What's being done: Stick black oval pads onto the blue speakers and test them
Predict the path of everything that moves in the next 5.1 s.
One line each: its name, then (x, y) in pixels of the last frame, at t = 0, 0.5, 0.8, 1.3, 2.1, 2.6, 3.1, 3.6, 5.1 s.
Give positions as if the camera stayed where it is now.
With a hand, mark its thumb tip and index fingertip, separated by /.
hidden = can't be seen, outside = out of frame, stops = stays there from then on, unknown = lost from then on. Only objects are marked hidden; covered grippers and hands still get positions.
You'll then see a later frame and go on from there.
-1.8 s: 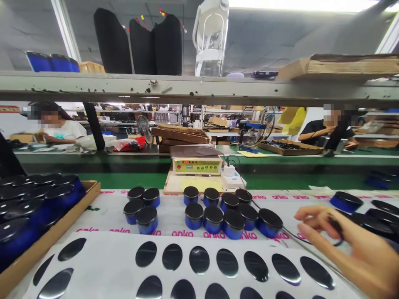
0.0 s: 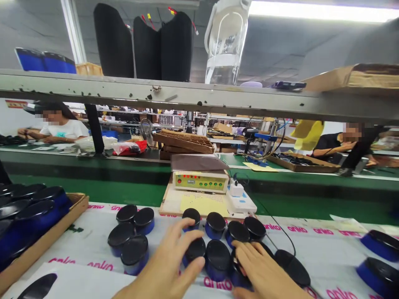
blue speaker with black top: (191, 219) (191, 219) (191, 219) (197, 225) (205, 229) (159, 235) (158, 239) stops
blue speaker with black top: (215, 225) (215, 225) (215, 225) (213, 222) (218, 215) (196, 225) (214, 223) stops
blue speaker with black top: (194, 252) (195, 261) (195, 261) (194, 264) (194, 264) (194, 264) (197, 239) (197, 238) (180, 205)
blue speaker with black top: (218, 259) (214, 258) (220, 247) (219, 262) (219, 262) (219, 262) (218, 265) (217, 258) (203, 236)
black test cable with plug: hidden hidden hidden hidden (221, 212) hidden hidden hidden (249, 214)
left hand: (201, 271)/(204, 236) (201, 290)/(203, 238) (195, 249)/(198, 227) (199, 240)/(202, 214) (210, 244)/(211, 206) (155, 250)/(166, 224) (199, 258)/(202, 228) (197, 258)/(202, 223) (186, 220)/(185, 198)
right hand: (241, 283)/(234, 263) (220, 278)/(215, 249) (223, 258)/(220, 253) (213, 231)/(216, 225) (204, 213)/(210, 219) (199, 235)/(199, 226) (214, 244)/(215, 238) (219, 266)/(221, 257) (230, 214)/(232, 209)

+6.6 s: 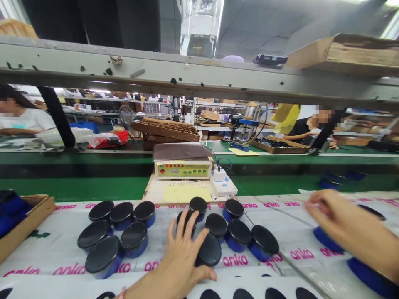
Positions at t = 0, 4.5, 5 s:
blue speaker with black top: (208, 251) (203, 244) (203, 244)
blue speaker with black top: hidden (180, 232) (230, 255)
left hand: (216, 283)/(208, 231) (193, 255)/(198, 213) (221, 261)/(216, 220)

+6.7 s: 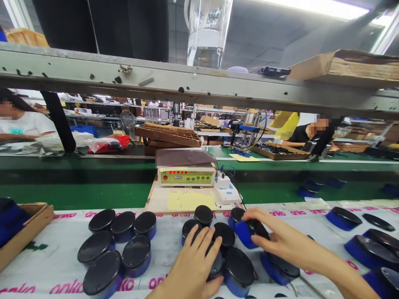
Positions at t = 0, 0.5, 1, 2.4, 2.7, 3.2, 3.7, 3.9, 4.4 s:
blue speaker with black top: (203, 217) (203, 217) (203, 217) (203, 217) (203, 217) (204, 217) (214, 216) stops
blue speaker with black top: (191, 232) (191, 232) hidden (206, 241) (214, 241) (214, 241) (214, 241) (211, 234) (166, 249)
blue speaker with black top: (214, 264) (213, 264) (211, 264) (236, 269) stops
blue speaker with black top: (251, 233) (222, 212) (168, 221) stops
blue speaker with black top: (237, 217) (237, 217) (237, 217) (230, 221) (234, 227) (236, 217) (229, 207) (231, 210) (234, 218)
left hand: (225, 279)/(223, 238) (226, 280)/(224, 238) (224, 279)/(222, 237) (203, 257)/(211, 228) (198, 238)/(211, 220) (199, 229)/(207, 205) (197, 209)/(203, 194) (169, 185)/(178, 177) (167, 191)/(174, 188)
right hand: (253, 237)/(242, 225) (225, 220)/(214, 207) (164, 226)/(155, 219) (240, 233)/(224, 217) (233, 233)/(221, 219) (246, 226)/(226, 211) (233, 206)/(225, 199) (213, 230)/(203, 219) (154, 268)/(153, 255)

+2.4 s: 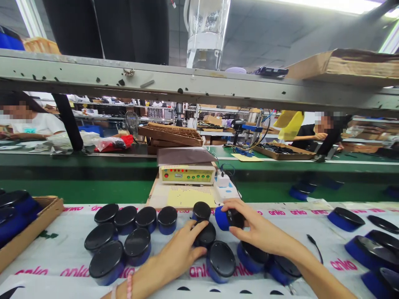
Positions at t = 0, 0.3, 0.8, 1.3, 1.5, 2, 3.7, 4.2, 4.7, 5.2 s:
blue speaker with black top: (201, 212) (201, 212) (203, 214) (213, 214) stops
blue speaker with black top: (204, 236) (211, 236) (211, 236) (211, 236) (209, 230) (166, 243) hidden (169, 244) stops
blue speaker with black top: (221, 261) (221, 261) (221, 261) (221, 261) (221, 261) (221, 261) (221, 261) (221, 261) (207, 239) (209, 235)
blue speaker with black top: (228, 218) (232, 224) (235, 215) (227, 204) (228, 207) (231, 213) stops
blue speaker with black top: (107, 262) (107, 262) (107, 262) (107, 262) hidden hidden hidden hidden (106, 261) (112, 254)
left hand: (200, 251)/(209, 223) (196, 233)/(209, 216) (198, 225)/(206, 203) (195, 205)/(202, 191) (168, 181)/(177, 174) (166, 187)/(174, 185) unknown
right hand: (236, 229)/(221, 213) (230, 229)/(219, 216) (244, 223)/(225, 208) (229, 202)/(222, 196) (209, 224)/(200, 214) (154, 258)/(153, 246) (277, 188)/(282, 184) unknown

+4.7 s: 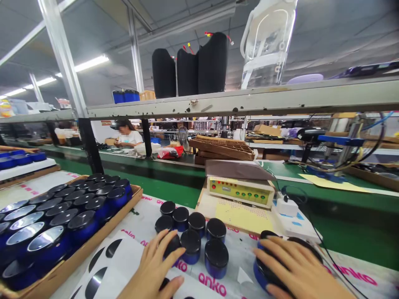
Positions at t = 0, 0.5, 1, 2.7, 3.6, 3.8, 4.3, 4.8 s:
blue speaker with black top: (216, 258) (214, 258) (204, 264) (211, 251) stops
blue speaker with black top: (269, 270) (270, 268) (270, 267) hidden (274, 277) (274, 283) (266, 262) (270, 272)
blue speaker with black top: hidden hidden hidden (304, 272) (317, 264) (317, 279) (314, 280) (310, 281)
blue speaker with black top: (170, 247) (172, 243) (168, 239) (171, 236) stops
left hand: (175, 273)/(185, 252) (184, 266)/(184, 227) (164, 259)/(177, 218) unknown
right hand: (273, 286)/(250, 254) (216, 289)/(208, 240) (205, 293)/(202, 240) (292, 266)/(288, 251) (315, 264)/(296, 240) (311, 281)/(293, 250) outside/(284, 286) outside

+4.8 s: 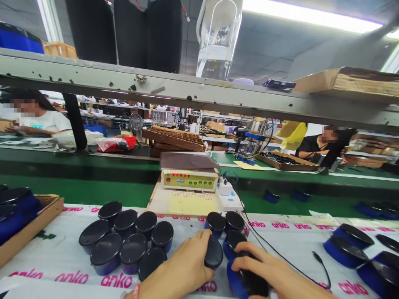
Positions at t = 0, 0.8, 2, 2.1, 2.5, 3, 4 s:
blue speaker with black top: (211, 249) (215, 261) (212, 262) (212, 262) (212, 262) (212, 262) (216, 266)
blue speaker with black top: (234, 223) (234, 223) (234, 223) (234, 223) (232, 221) (220, 217) (234, 240)
blue speaker with black top: hidden (269, 274) (183, 223) (179, 229) (180, 221) stops
blue speaker with black top: (247, 280) (239, 278) (239, 278) (239, 278) (239, 278) (239, 278) (237, 275)
right hand: outside/(229, 270) (283, 283)/(256, 255) (175, 221)/(175, 214) (176, 220)/(177, 212) (228, 224)/(223, 215) (227, 218)/(218, 207) outside/(227, 256)

